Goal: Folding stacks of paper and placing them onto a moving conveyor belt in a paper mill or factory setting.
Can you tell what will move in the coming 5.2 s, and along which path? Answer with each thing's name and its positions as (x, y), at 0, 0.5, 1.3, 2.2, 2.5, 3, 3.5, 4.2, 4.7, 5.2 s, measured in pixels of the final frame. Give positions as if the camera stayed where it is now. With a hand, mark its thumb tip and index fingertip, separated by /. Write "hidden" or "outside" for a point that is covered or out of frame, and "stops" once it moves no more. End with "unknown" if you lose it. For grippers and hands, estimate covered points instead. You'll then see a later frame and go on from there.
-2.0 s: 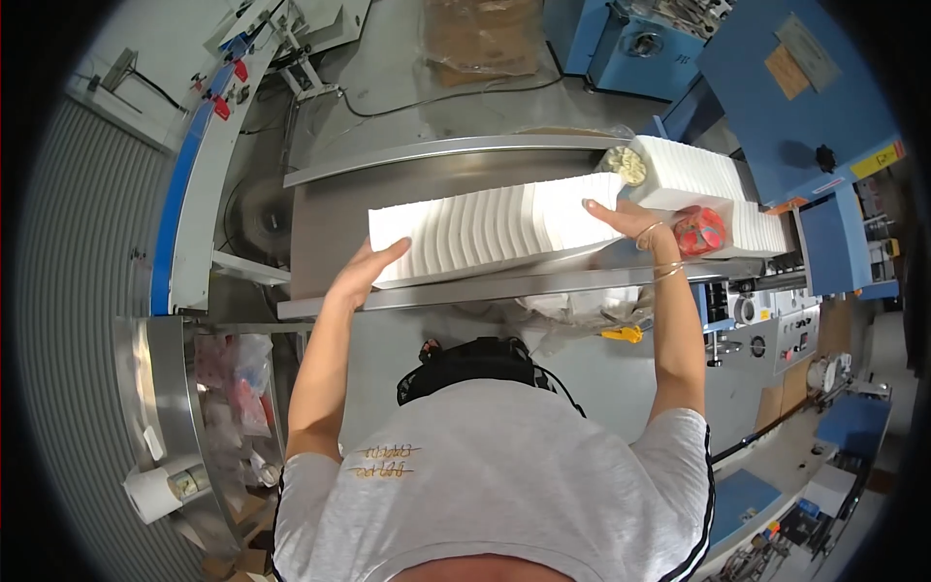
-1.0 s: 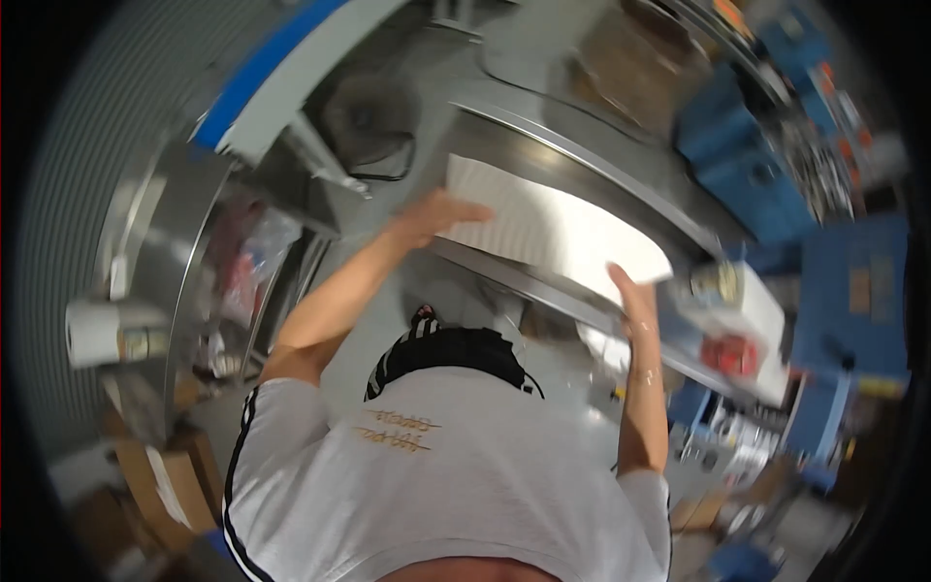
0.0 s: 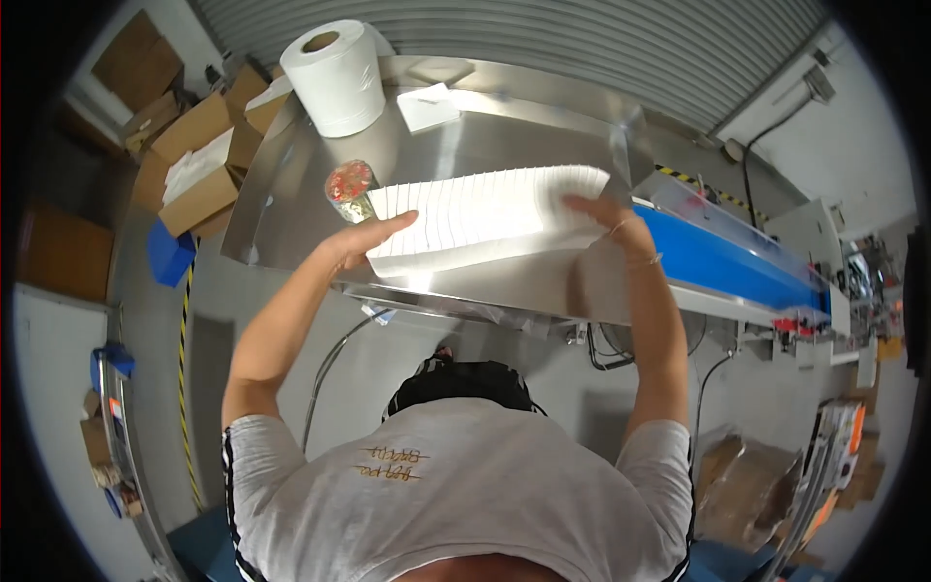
long stack of white folded paper: (487, 218) (513, 221) (488, 235) (521, 227) (514, 222) (509, 225) (507, 223) (494, 218) stops
white folded paper bundle: hidden hidden hidden (790, 240) (730, 247) (826, 252) (826, 252) (826, 252) (826, 252) hidden
white folded paper bundle: hidden hidden hidden hidden hidden hidden (676, 243) (822, 266) stops
white folded paper bundle: hidden hidden hidden hidden hidden hidden hidden (624, 255) (719, 254) (719, 254)
left hand: (414, 211)/(417, 224) (538, 293)/(532, 311) (605, 299)/(595, 287) (591, 277)/(601, 255) (584, 270)/(586, 245) (574, 276)/(589, 253) (568, 267)/(577, 245) (570, 263)/(571, 242) (559, 268)/(573, 246) (554, 260)/(560, 235)
right hand: (573, 210)/(568, 200) (474, 140)/(488, 109) (579, 190)/(565, 170) (608, 262)/(604, 238) (620, 249)/(615, 245) (636, 255)/(640, 222) (674, 240)/(679, 246) (622, 248)/(619, 242) (623, 245)/(629, 219) (609, 245)/(606, 239)

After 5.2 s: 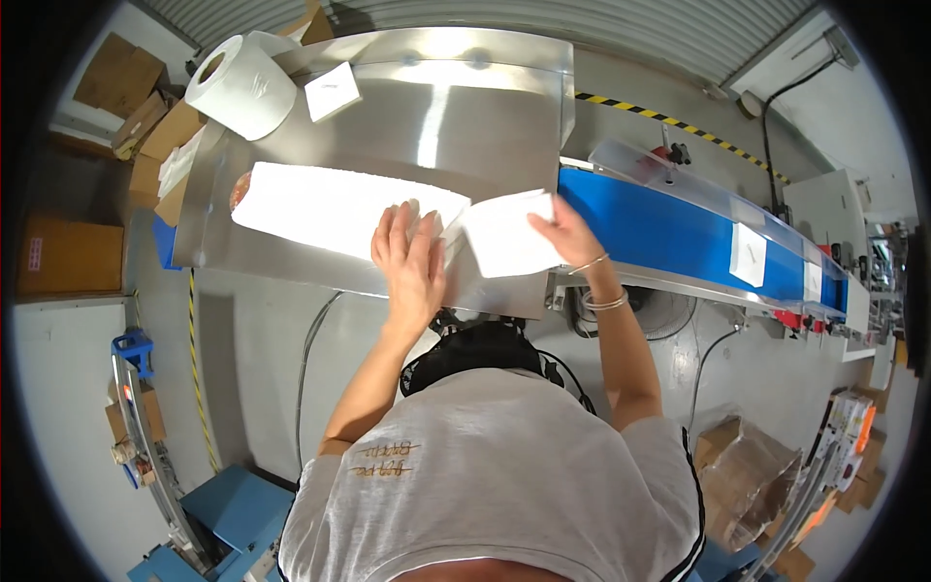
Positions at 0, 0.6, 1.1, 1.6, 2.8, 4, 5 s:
long stack of white folded paper: (346, 212) (345, 209) (345, 212) (341, 209) (330, 211) (326, 209) (323, 205)
white folded paper bundle: (509, 233) (788, 261) (788, 261) (788, 261) hidden hidden hidden
white folded paper bundle: hidden (475, 228) (675, 227) (675, 227) (675, 227) hidden hidden
white folded paper bundle: hidden hidden (579, 209) (676, 224) (676, 224) hidden hidden
white folded paper bundle: hidden hidden hidden hidden (531, 214) (754, 229) (754, 229)
white folded paper bundle: hidden hidden hidden hidden hidden (571, 208) (722, 242)
left hand: (434, 247)/(434, 219) (441, 255)/(448, 233) (419, 240)/(421, 215) (425, 248)/(435, 228) (397, 237)/(399, 213) (384, 232)/(388, 210) (379, 235)/(386, 216)
right hand: (529, 218)/(531, 210) (485, 242)/(479, 206) (599, 192)/(609, 194) (512, 224)/(513, 190) (571, 197)/(576, 206) (587, 195)/(597, 203) (617, 196)/(636, 181)

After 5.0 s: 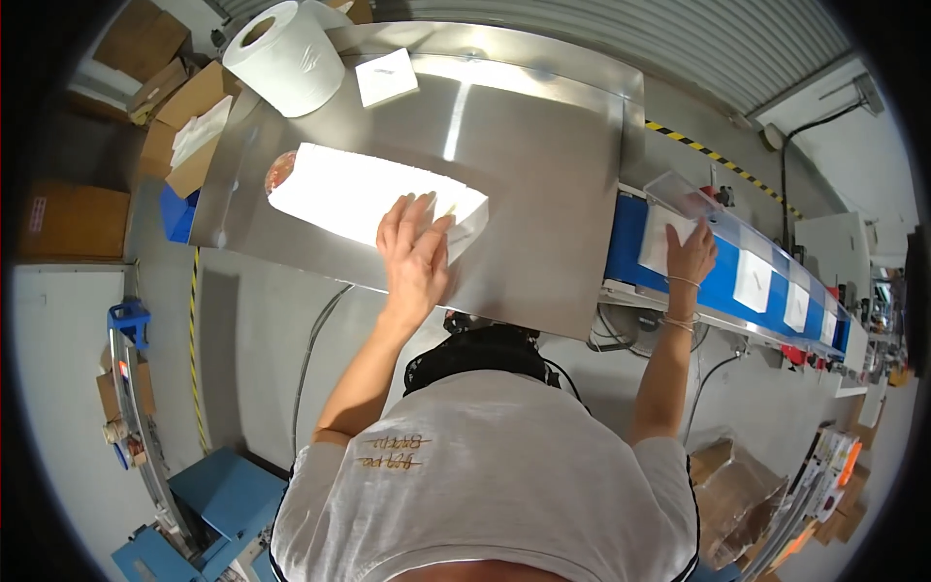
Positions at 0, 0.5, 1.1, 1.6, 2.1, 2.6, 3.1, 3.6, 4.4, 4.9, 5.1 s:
long stack of white folded paper: (378, 201) (367, 202) (360, 194) (361, 195) (353, 192) (358, 192) (350, 194) (344, 193) stops
white folded paper bundle: (666, 242) (796, 299) (796, 299) (796, 299) (796, 299) hidden hidden hidden hidden hidden hidden
white folded paper bundle: hidden (542, 232) (769, 284) (769, 284) (769, 284) (769, 284) (769, 284) hidden hidden hidden hidden
white folded paper bundle: hidden hidden (470, 218) (651, 235) (787, 283) (787, 283) (787, 283) (787, 283) hidden hidden hidden
white folded paper bundle: hidden hidden hidden hidden (459, 224) (658, 237) (718, 258) (718, 258) (718, 258) hidden hidden
white folded paper bundle: hidden hidden hidden hidden hidden hidden (513, 208) (791, 292) stops
white folded paper bundle: hidden hidden hidden hidden hidden hidden hidden (431, 208) (742, 271) stops
white folded paper bundle: hidden hidden hidden hidden hidden hidden hidden hidden hidden (496, 212) (631, 227)
left hand: (437, 240)/(448, 221) (426, 230)/(429, 204) (433, 239)/(445, 216) (412, 225)/(422, 204) (413, 226)/(416, 199) (405, 225)/(416, 205) (385, 219)/(393, 195) (399, 229)/(409, 210) (386, 223)/(393, 204) (367, 213)/(366, 185) (366, 210)/(370, 187)
right hand: (661, 224)/(681, 212) (550, 217)/(554, 213) (489, 235)/(486, 192) (663, 228)/(679, 231) (475, 219)/(479, 203) (621, 216)/(645, 196) (536, 205)/(542, 205) (498, 223)/(503, 181) (581, 203)/(605, 176) (531, 201)/(538, 198) (645, 216)/(665, 223)

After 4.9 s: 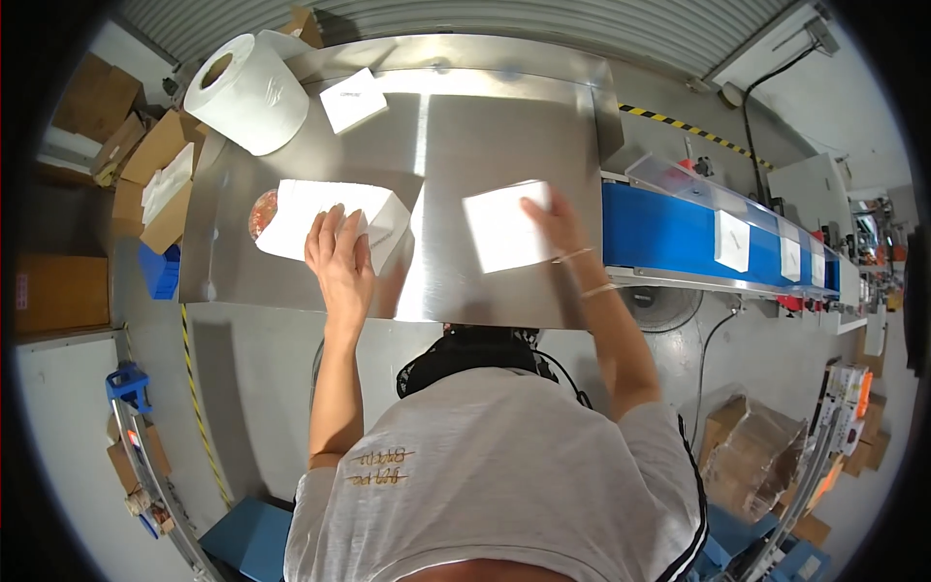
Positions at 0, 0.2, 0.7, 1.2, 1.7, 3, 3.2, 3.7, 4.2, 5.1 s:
long stack of white folded paper: (332, 223) (332, 221) (325, 218) (327, 218) (321, 215) (314, 218) (315, 216) (307, 217) (323, 227) (543, 251)
white folded paper bundle: (509, 226) (624, 216) (714, 248) (714, 248) (714, 248) hidden hidden hidden hidden hidden
white folded paper bundle: hidden hidden (381, 228) (620, 215) (792, 266) (792, 266) (792, 266) hidden hidden hidden
white folded paper bundle: hidden hidden hidden hidden (363, 237) (716, 242) (716, 242) (716, 242) hidden hidden
white folded paper bundle: hidden hidden hidden hidden hidden hidden hidden (347, 210) (455, 220) (748, 245)
left hand: (363, 241)/(359, 213) (362, 239)/(363, 215) (379, 245)/(376, 221) (356, 241)/(357, 219) (365, 240)/(364, 214) (348, 237)/(350, 211) (348, 238)/(350, 214) (351, 240)/(353, 218) (319, 234)/(273, 196) (538, 279)/(546, 237)
right hand: (521, 205)/(527, 200) (631, 201)/(651, 205) (417, 231)/(403, 196) (638, 199)/(653, 205) (405, 230)/(393, 194) (389, 212)/(382, 180) (387, 213)/(380, 181) (385, 218)/(375, 190) (473, 206)/(479, 198) (590, 257)/(591, 225)

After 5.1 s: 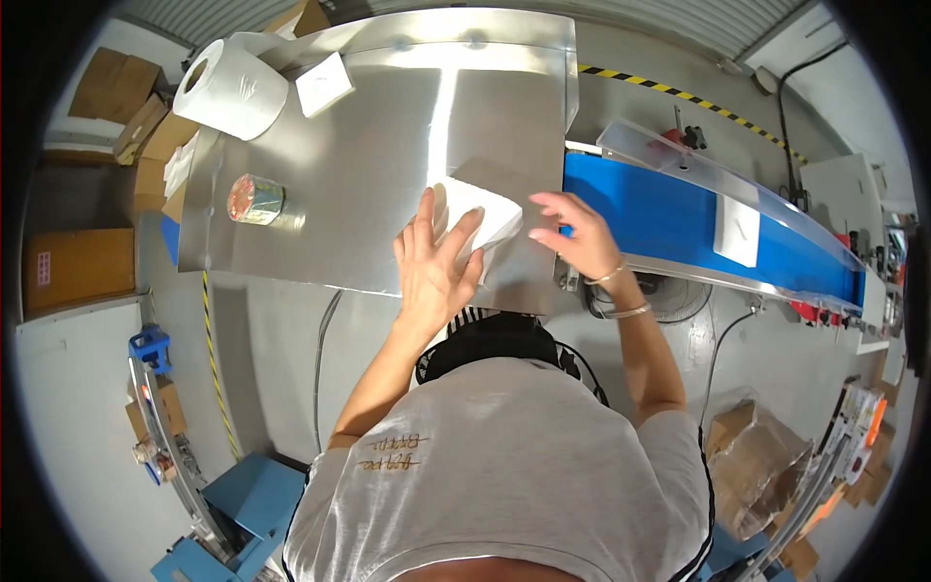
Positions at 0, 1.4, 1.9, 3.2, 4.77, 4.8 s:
long stack of white folded paper: (474, 226) (466, 218) (462, 208) (447, 196) hidden hidden
white folded paper bundle: hidden (687, 214) (769, 250) (769, 250) hidden hidden
white folded paper bundle: hidden hidden hidden (481, 215) (817, 267) (817, 267)
left hand: (472, 255)/(473, 211) (460, 247)/(471, 218) (458, 246)/(471, 222) (452, 239)/(456, 214) (516, 233)/(533, 216) (534, 240)/(552, 221)
right hand: (541, 233)/(542, 198) (674, 200)/(698, 188) (501, 225)/(498, 185) (494, 228)/(485, 197) (714, 203)/(728, 199) (694, 200)/(703, 191)

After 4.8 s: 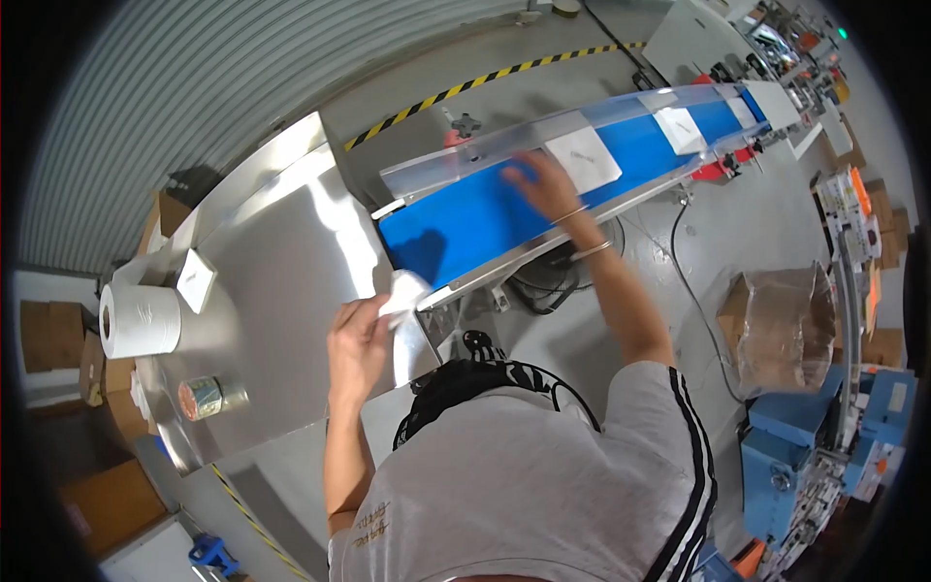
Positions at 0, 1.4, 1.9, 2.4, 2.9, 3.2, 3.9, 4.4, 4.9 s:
white folded paper bundle: (404, 294) (596, 156) (596, 156) hidden hidden hidden hidden hidden hidden
left hand: (381, 318)/(383, 296) (428, 291)/(432, 282) (444, 304)/(447, 294) (592, 535)/(601, 535) (612, 565)/(618, 559) (605, 569)/(604, 564) (616, 561)/(608, 554) (613, 542)/(604, 537) (613, 548)/(605, 541)
right hand: (516, 174)/(521, 158) (494, 414)/(497, 416) (470, 476)/(471, 474) (469, 540)/(468, 536) (434, 548)/(433, 544) (474, 554)/(473, 550) (520, 556)/(518, 552) (503, 552)/(500, 549) (492, 547)/(495, 543)

